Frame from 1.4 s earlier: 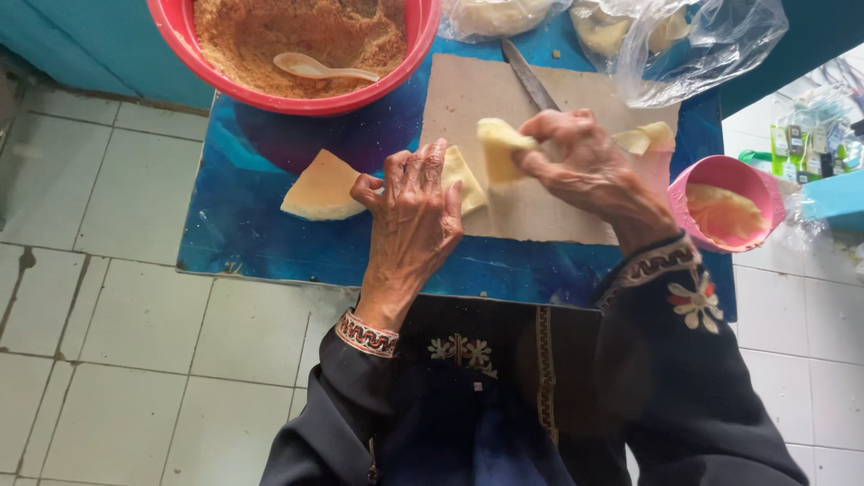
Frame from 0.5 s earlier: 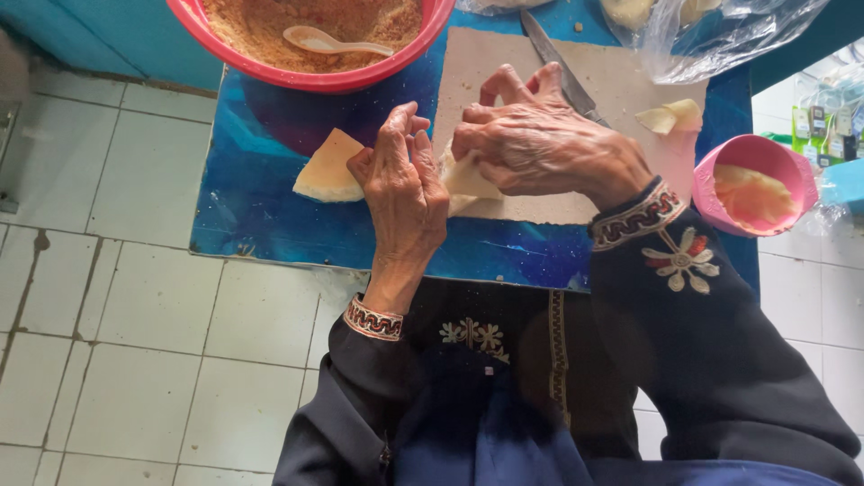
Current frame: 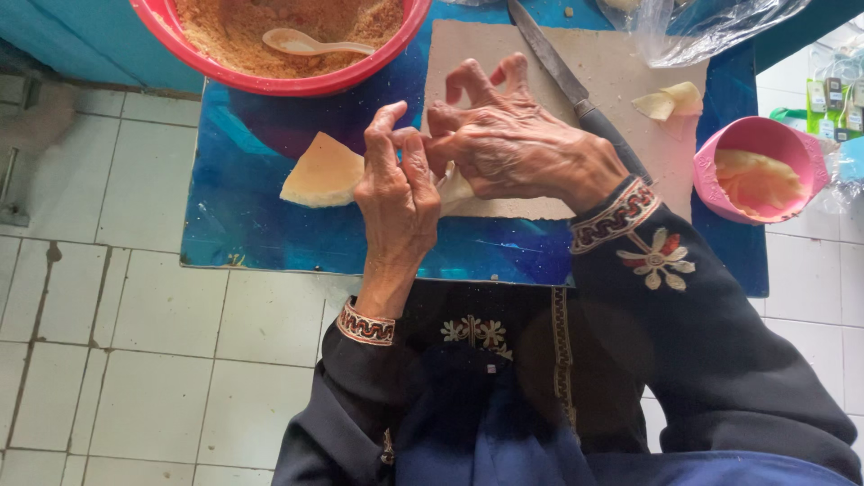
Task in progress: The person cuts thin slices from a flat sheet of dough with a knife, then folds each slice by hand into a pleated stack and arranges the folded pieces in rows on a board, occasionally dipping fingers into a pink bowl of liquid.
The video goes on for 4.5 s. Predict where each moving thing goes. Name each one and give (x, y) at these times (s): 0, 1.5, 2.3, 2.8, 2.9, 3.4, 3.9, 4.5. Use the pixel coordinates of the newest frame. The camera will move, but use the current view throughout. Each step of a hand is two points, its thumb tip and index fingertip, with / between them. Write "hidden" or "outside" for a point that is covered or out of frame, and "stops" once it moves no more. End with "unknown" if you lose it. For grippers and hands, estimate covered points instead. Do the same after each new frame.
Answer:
stack of pale dough wrappers: (451, 186) (422, 145) (351, 149) stops
clear plastic bag of dough scraps: (695, 22) (695, 22) (695, 22) outside outside outside stops
left hand: (413, 138)/(397, 106) (399, 156)/(385, 137) (525, 154)/(500, 96) (531, 157)/(506, 97) stops
right hand: (468, 168)/(442, 172) (494, 184)/(500, 167) (618, 23)/outside unknown

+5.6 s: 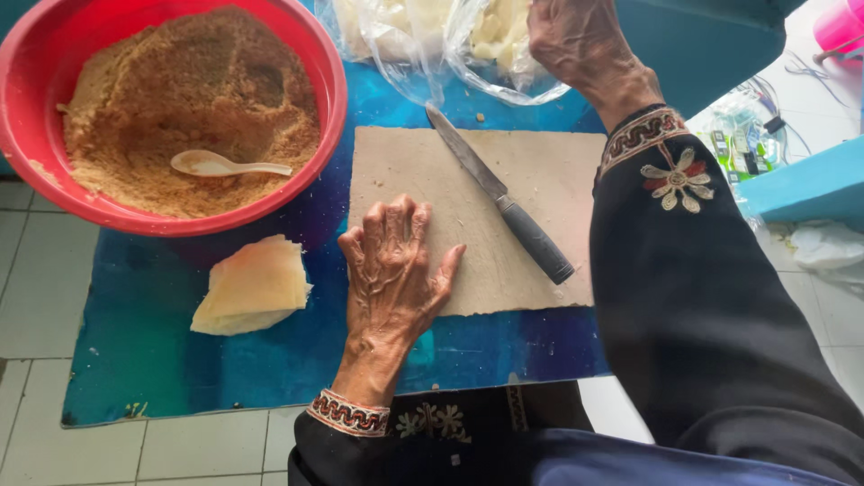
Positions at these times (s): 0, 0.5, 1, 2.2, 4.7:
knife with dark handle: (499, 196) (499, 196) (499, 196) (512, 221) hidden
small pink bowl: (664, 247) (664, 247) (665, 236) (669, 269) (669, 269)
left hand: (458, 251)/(421, 206) (456, 258)/(419, 214) (452, 255)/(418, 211) (455, 250)/(422, 207) (447, 269)/(418, 216)
right hand: (544, 11)/(545, 20) (698, 175)/(674, 132) (635, 294)/(665, 172) (530, 265)/(526, 216) unknown

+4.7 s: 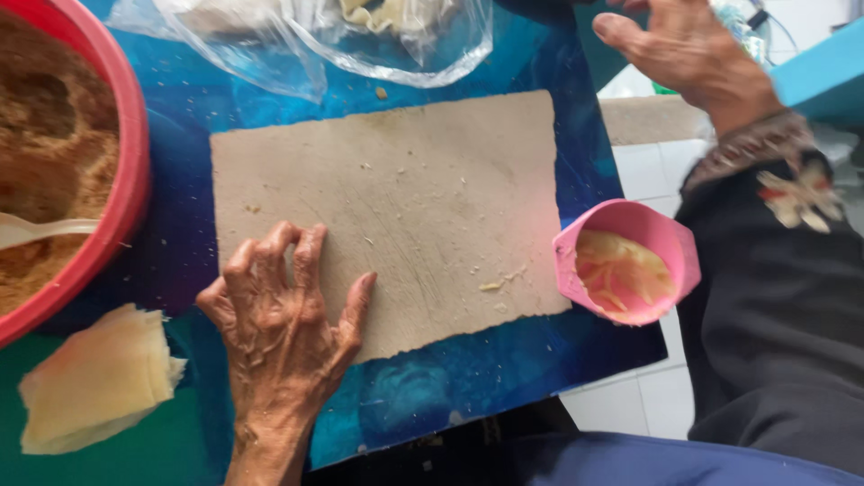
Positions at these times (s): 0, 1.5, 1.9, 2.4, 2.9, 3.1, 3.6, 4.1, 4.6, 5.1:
stack of pale dough wrappers: (104, 374) (104, 374) (97, 367) (62, 389) (169, 339) (324, 382) (372, 377) (342, 253) (352, 254) (351, 253)
left hand: (368, 285)/(318, 232) (190, 345)/outside (165, 370)/outside (164, 372)/outside (151, 380)/outside (104, 458)/(29, 421) (329, 355)/(382, 316) (330, 250)/(356, 216) (365, 269)/(358, 215) (372, 257)/(338, 206)

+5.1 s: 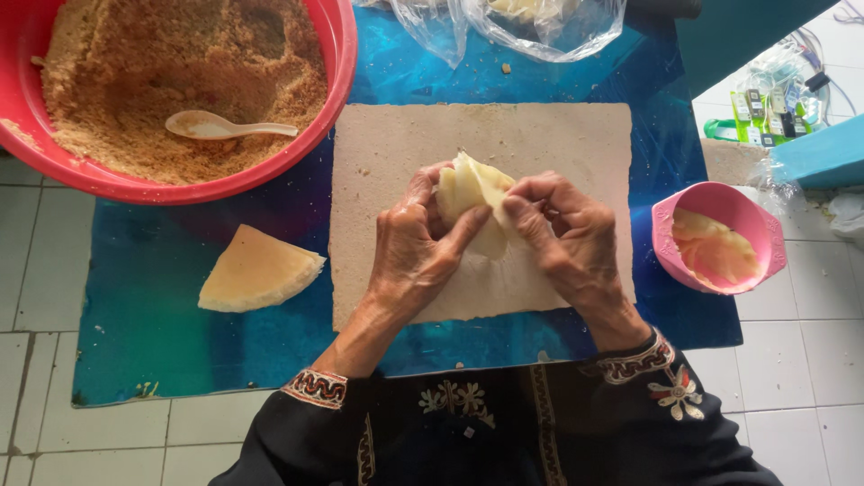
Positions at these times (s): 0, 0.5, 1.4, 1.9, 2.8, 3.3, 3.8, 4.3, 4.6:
stack of pale dough wrappers: (473, 198) (379, 148) (409, 149) (423, 146) (438, 152) (436, 149) (434, 149) (407, 140) (408, 139)
thin triangular dough wrapper: (491, 189) (496, 67) (465, 129) (453, 126) stops
thin triangular dough wrapper: hidden hidden hidden hidden (443, 157) (445, 151) (442, 146) (525, 47) (468, 118)
left hand: (482, 209)/(456, 164) (388, 152)/(363, 131) (412, 174)/(397, 131) (440, 171)/(421, 132) (448, 175)/(426, 128) (458, 177)/(426, 129) (458, 173)/(424, 127) (423, 149)/(379, 115) (420, 152)/(370, 116)
right hand: (509, 210)/(512, 194) (518, 86)/(522, 79) (485, 154)/(484, 137) (454, 173)/(454, 158) (465, 163)/(463, 158) (478, 154)/(471, 149) (461, 173)/(466, 148) (536, 42)/(544, 38) (492, 127)/(501, 120)

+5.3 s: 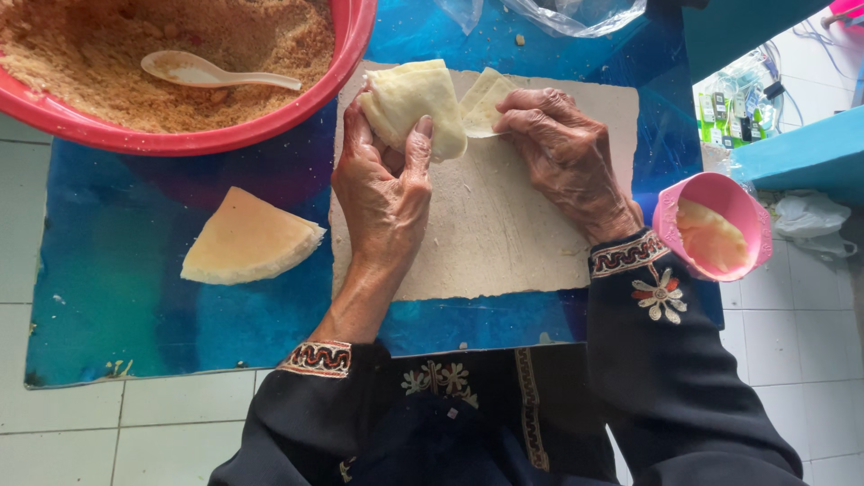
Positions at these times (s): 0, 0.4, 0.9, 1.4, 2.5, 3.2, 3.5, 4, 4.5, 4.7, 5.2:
stack of pale dough wrappers: (414, 108) (418, 108) (417, 109) (418, 110) (437, 113) (440, 122) (438, 125) (420, 115) stops
thin triangular dough wrapper: (491, 109) (494, 114) (491, 113) (492, 75) (492, 75) (492, 75) (492, 75) (492, 75) hidden hidden hidden
thin triangular dough wrapper: hidden hidden hidden hidden (455, 100) (465, 120) (509, 103) (488, 94) (495, 104) (495, 103) (492, 113)
left hand: (428, 123)/(383, 78) (433, 123)/(391, 80) (433, 122)/(387, 79) (430, 124)/(387, 82) (459, 133)/(416, 77) (466, 138)/(417, 83) (455, 121)/(418, 84) (431, 112)/(393, 78) (433, 112)/(395, 78) (433, 116)/(394, 81) (426, 123)/(395, 80)
right hand: (503, 133)/(500, 123) (518, 80)/(509, 75) (513, 91)/(511, 87) (521, 89)/(506, 78) (472, 131)/(476, 102) (471, 150)/(473, 106) (533, 93)/(513, 98) (503, 103)/(504, 92) (498, 140)/(499, 125) (498, 142)/(503, 124) (504, 90)/(503, 85)

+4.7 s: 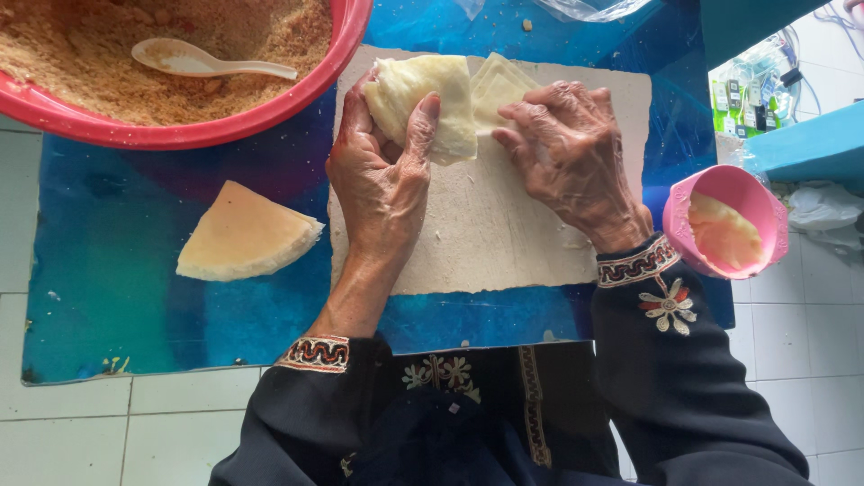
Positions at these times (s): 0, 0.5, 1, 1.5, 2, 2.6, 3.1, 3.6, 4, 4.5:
stack of pale dough wrappers: (421, 105) (423, 104) (431, 99) (441, 106) (447, 108) (446, 109) (450, 111) (457, 117) (455, 115) (450, 113)
thin triangular dough wrapper: (499, 92) (497, 102) (499, 64) stops
left hand: (434, 105)/(394, 69) (427, 112)/(396, 68) (434, 133)/(411, 65) (452, 129)/(417, 60) (459, 121)/(420, 58) (459, 125)/(419, 63) (457, 126)/(430, 68) (461, 125)/(441, 77) (457, 130)/(442, 90) (459, 126)/(447, 94)
right hand: (503, 133)/(508, 113) (509, 78)/(509, 73) (457, 116)/(463, 101) (479, 121)/(472, 117) (482, 115)/(479, 110) (473, 127)/(474, 115) (490, 119)/(485, 117) (508, 91)/(497, 85) (499, 100)/(495, 90) (461, 156)/(471, 111)

